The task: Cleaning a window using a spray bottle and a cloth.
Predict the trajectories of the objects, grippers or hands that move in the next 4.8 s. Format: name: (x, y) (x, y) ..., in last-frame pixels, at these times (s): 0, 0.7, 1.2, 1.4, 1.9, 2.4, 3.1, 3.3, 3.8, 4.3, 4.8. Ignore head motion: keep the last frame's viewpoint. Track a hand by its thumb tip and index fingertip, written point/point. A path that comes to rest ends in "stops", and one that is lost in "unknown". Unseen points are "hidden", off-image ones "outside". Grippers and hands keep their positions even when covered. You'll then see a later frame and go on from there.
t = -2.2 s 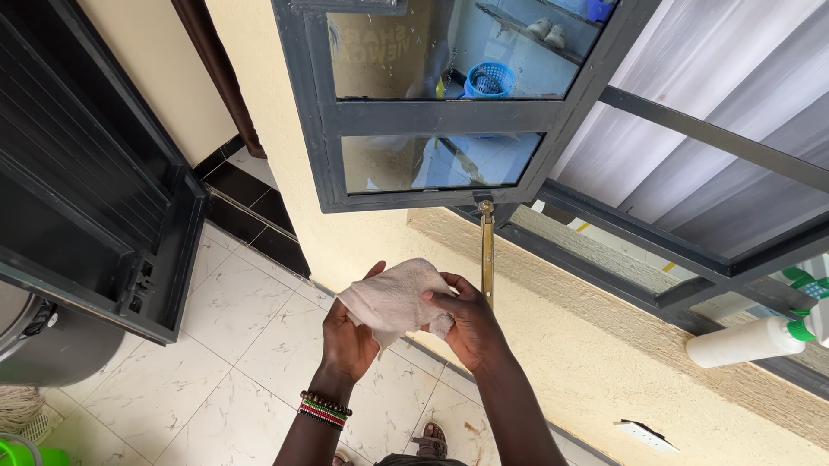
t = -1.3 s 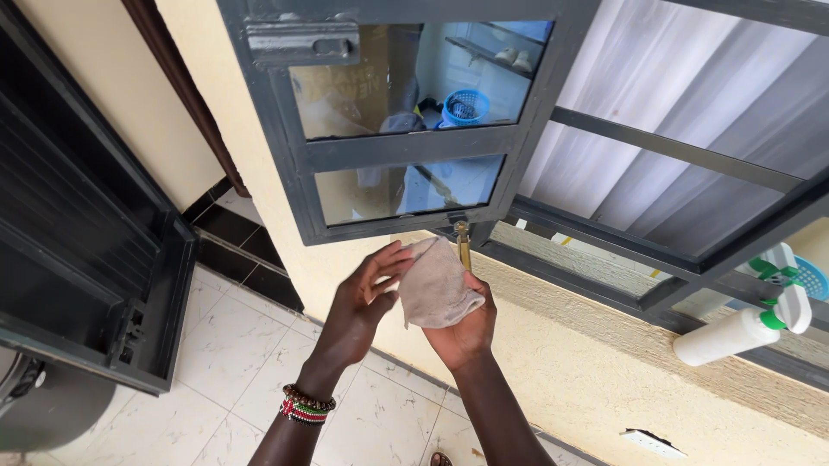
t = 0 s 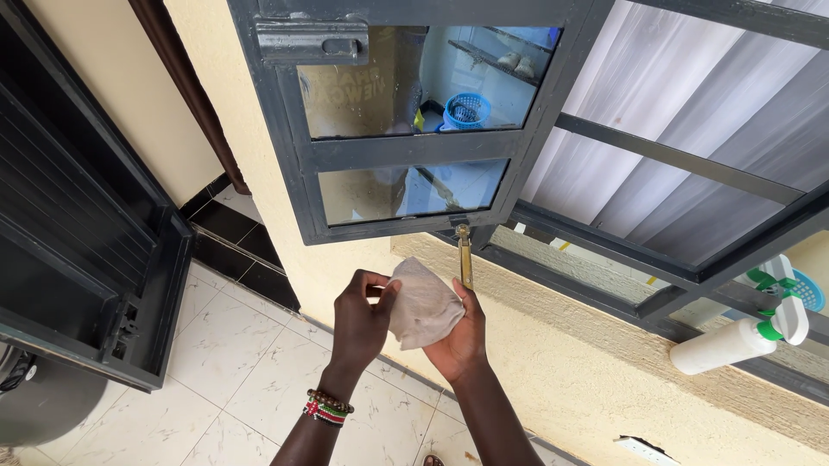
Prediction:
off-white cleaning cloth: (422, 304) (432, 192) (459, 55) outside outside outside outside outside outside outside outside
left hand: (400, 284)/(391, 286) (335, 102)/(339, 98) outside outside outside outside outside outside outside outside outside
right hand: (456, 285)/(426, 276) (475, 174)/(438, 157) (498, 61)/(491, 35) (382, 25)/outside outside outside outside outside outside outside outside

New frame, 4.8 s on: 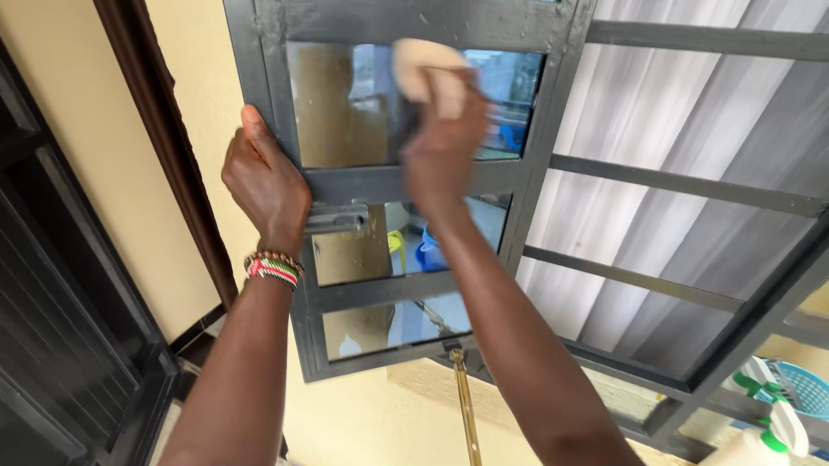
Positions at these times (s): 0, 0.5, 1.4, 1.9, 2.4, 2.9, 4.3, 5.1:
off-white cleaning cloth: (431, 74) (438, 73) (547, 62) (538, 75) (520, 122) (365, 142) (444, 170) (367, 179)
left hand: (249, 108)/(269, 158) (255, 112)/(271, 162) (248, 117)/(258, 172) (246, 122)/(269, 165) (249, 119)/(265, 166) (251, 115)/(276, 154) (248, 117)/(272, 160) (247, 118)/(259, 168)
right hand: (425, 106)/(427, 66) (429, 104)/(434, 72) (557, 81)/(570, 33) (526, 110)/(543, 68) (505, 145)/(537, 108) (375, 180)/(342, 144) (452, 198)/(429, 173) (395, 210)/(363, 194)

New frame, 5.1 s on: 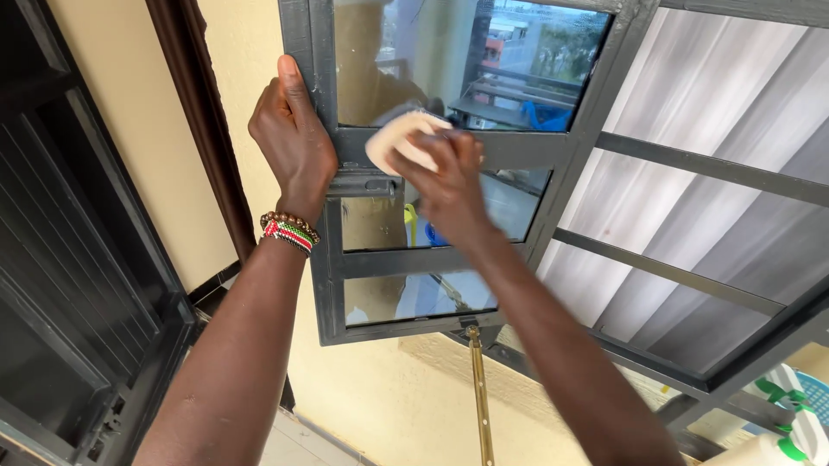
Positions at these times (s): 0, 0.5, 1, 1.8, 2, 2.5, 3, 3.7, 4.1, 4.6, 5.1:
off-white cleaning cloth: (404, 141) (410, 151) (402, 88) (483, 261) (470, 270) (441, 125) (431, 192) (407, 355) (397, 449) (373, 431) outside
left hand: (288, 63)/(295, 120) (290, 64)/(297, 122) (286, 60)/(303, 114) (289, 68)/(297, 123) (291, 69)/(300, 123) (300, 69)/(310, 126) (300, 77)/(311, 123) (381, 346)/(398, 327) (373, 430)/(390, 420) (353, 450)/outside (360, 446)/(379, 442)
right hand: (430, 177)/(399, 157) (428, 188)/(391, 163) (389, 128)/(395, 87) (532, 232)/(490, 226) (506, 251)/(477, 240) (505, 80)/(504, 68) (464, 109)/(466, 101) (442, 344)/(442, 330) (436, 423)/(421, 407) outside (420, 449)/(412, 444)

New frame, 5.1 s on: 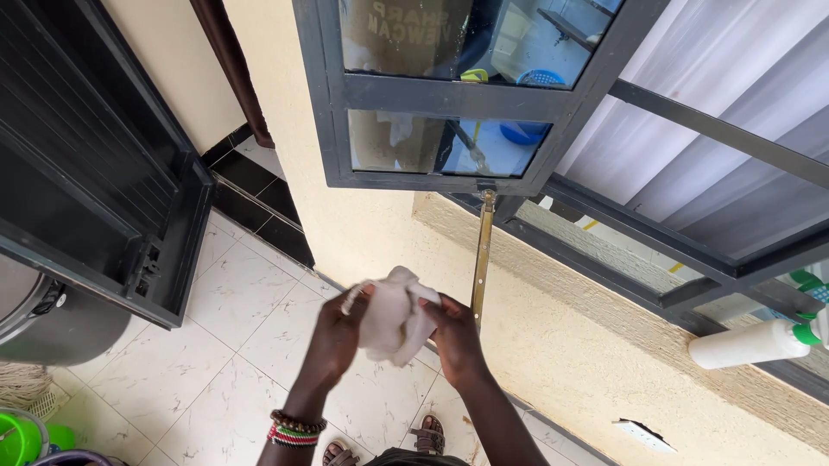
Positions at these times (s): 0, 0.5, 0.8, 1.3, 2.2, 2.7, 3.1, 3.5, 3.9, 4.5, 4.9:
off-white cleaning cloth: (395, 316) (375, 317) (354, 308) (352, 291) (369, 316) (394, 325) (389, 325) (401, 339) (382, 312) (404, 305) (416, 282)
left hand: (363, 294)/(382, 293) (316, 280)/(327, 295) (319, 278)/(352, 289) (338, 282)/(349, 278) (334, 271)/(344, 268) (355, 309)/(369, 279) (378, 335)/(389, 289) (380, 327)/(394, 323) (368, 332)/(379, 313) (362, 289)/(359, 270) (428, 331)/(432, 264)
right hand: (422, 302)/(415, 297) (425, 292)/(414, 284) (376, 328)/(354, 293) (374, 356)/(360, 328) (408, 341)/(390, 320) (417, 314)/(394, 298) (421, 279)/(384, 300) (448, 256)/(407, 265) (409, 311)/(410, 301) (459, 295)/(431, 282) (443, 270)/(419, 262)

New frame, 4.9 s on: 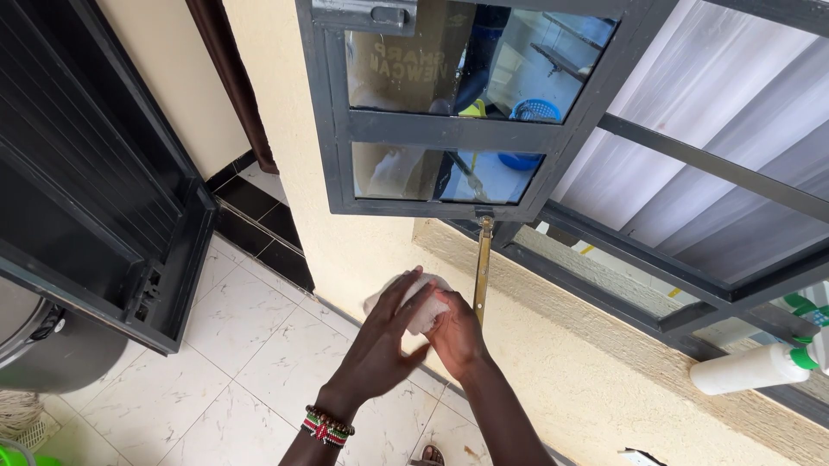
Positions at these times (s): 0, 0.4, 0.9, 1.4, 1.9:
off-white cleaning cloth: (417, 300) (405, 268) (453, 225) (488, 89) outside
grey metal-framed glass window sash: (473, 63) (473, 63) (473, 63) (460, 71) (474, 83)
left hand: (429, 349)/(433, 282) (401, 283)/(399, 252) (389, 170)/(403, 151) outside outside
right hand: (443, 289)/(420, 282) (443, 283)/(411, 281) (504, 228)/(465, 199) (492, 121)/(493, 83) (304, 10)/outside

